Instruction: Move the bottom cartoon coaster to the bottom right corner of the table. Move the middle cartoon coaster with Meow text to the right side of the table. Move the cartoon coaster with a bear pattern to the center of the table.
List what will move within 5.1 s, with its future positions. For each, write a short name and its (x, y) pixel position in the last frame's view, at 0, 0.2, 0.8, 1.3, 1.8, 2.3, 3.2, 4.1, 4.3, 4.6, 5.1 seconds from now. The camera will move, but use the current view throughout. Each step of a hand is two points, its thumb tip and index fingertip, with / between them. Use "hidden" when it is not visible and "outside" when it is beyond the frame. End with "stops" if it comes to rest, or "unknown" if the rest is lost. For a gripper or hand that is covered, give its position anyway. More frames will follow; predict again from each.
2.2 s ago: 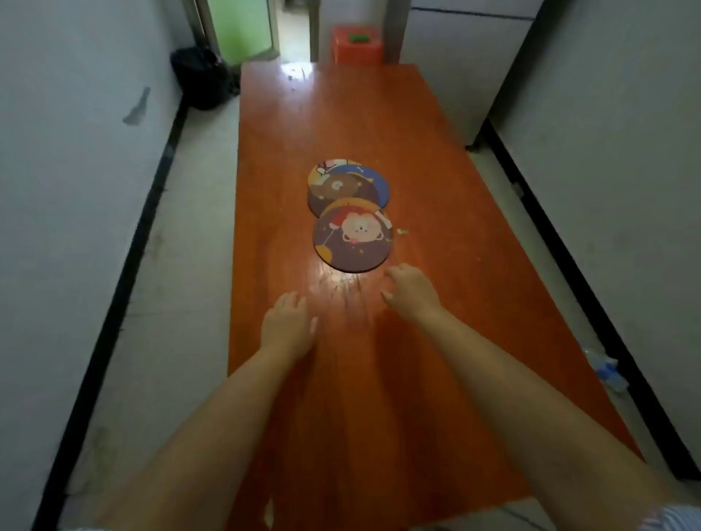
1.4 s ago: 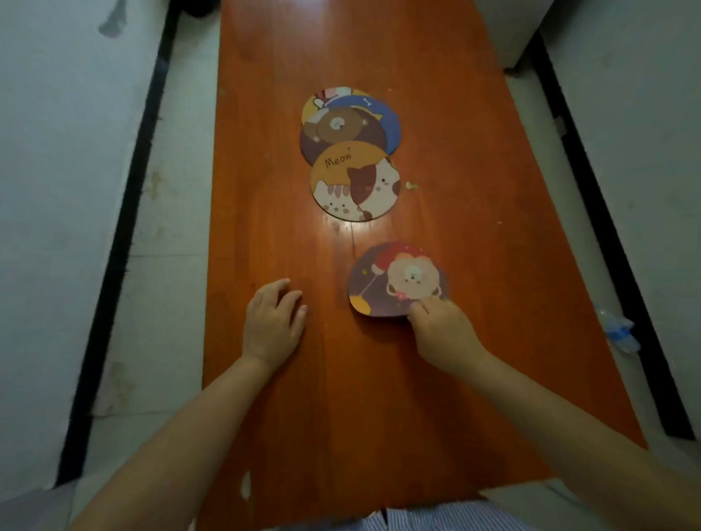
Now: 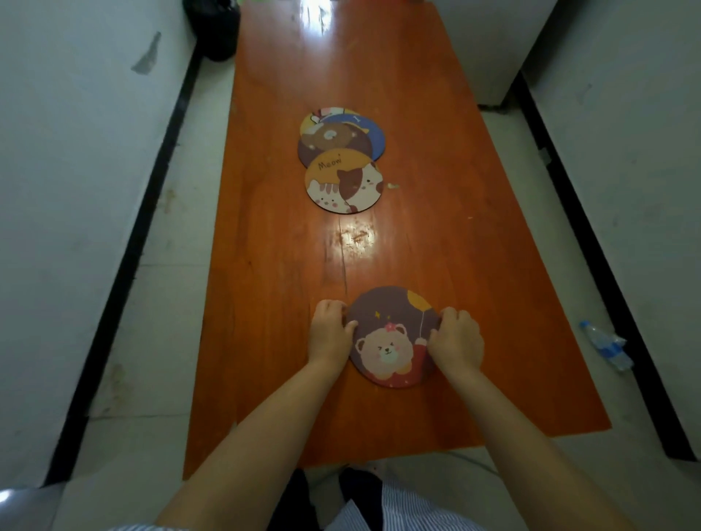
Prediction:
orange Meow cats coaster: (344, 181) (344, 181) (344, 181) (338, 176) (317, 172) (275, 194) (273, 203) stops
brown bear coaster with sun: (334, 141) (334, 141) (334, 141) (334, 141) (334, 141) (334, 141) (336, 150) (289, 77) (287, 75) (289, 75) (291, 81)
left hand: (353, 318)/(345, 309) (306, 304)/(305, 293) (179, 235)/(188, 231) (251, 171)/(267, 166) (288, 155)/(286, 167) (292, 170)/(308, 174) (284, 94)/(291, 94) (286, 60)/(296, 66) (281, 62)/(295, 63) (289, 60)/(305, 59) (289, 60)/(301, 60)
right hand: (435, 327)/(444, 319) (375, 311)/(386, 295) (263, 237)/(277, 231) (324, 204)/(331, 206) (296, 196)/(305, 195) (284, 220)/(302, 237) (302, 138)/(325, 142) (252, 97)/(262, 84) (254, 91)/(261, 78) (260, 85)/(261, 78) (261, 89)/(263, 87)

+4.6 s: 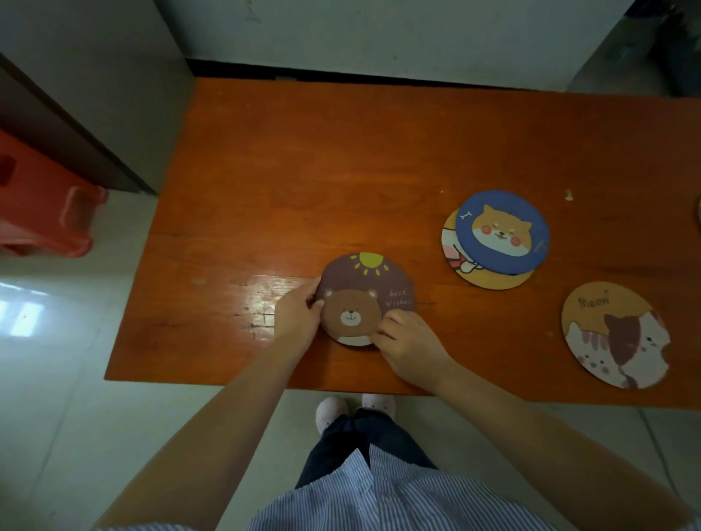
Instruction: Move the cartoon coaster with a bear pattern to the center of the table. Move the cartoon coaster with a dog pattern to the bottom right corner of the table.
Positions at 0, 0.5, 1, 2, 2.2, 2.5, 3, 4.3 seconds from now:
blue dog coaster: (503, 232) (503, 232) (503, 232) (503, 232) (503, 232) (503, 232) (503, 232) (267, 196)
left hand: (320, 299)/(316, 273) (311, 299)/(304, 281) (109, 332)/(110, 320) (161, 153)/(175, 150) (214, 141)/(229, 140) (277, 146)/(294, 145) (386, 179)/(407, 174) (262, 161)/(281, 163)
right hand: (384, 348)/(378, 343) (379, 349)/(383, 344) (182, 278)/(197, 254) (212, 169)/(231, 155) (242, 179)/(265, 174) (267, 185)/(287, 186) (423, 215)/(440, 228) (256, 204)/(268, 216)

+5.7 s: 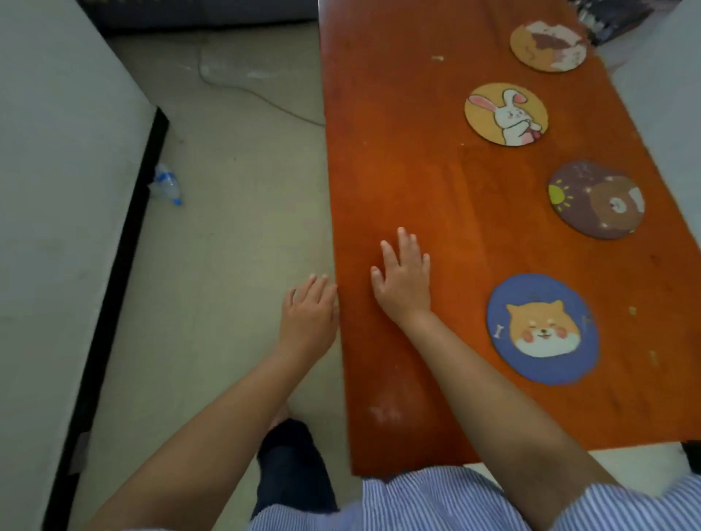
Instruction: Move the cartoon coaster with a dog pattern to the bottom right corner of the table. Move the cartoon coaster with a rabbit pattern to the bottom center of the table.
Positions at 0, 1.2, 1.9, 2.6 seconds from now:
yellow rabbit coaster: (506, 114) (506, 114) (407, 77) (387, 133)
left hand: (335, 307)/(332, 284) (408, 94)/(421, 88) (405, 60)/(412, 69) (390, 99)/(398, 99)
right hand: (375, 268)/(384, 243) (454, 132)/(475, 128) (404, 67)/(390, 68) (400, 157)/(400, 165)

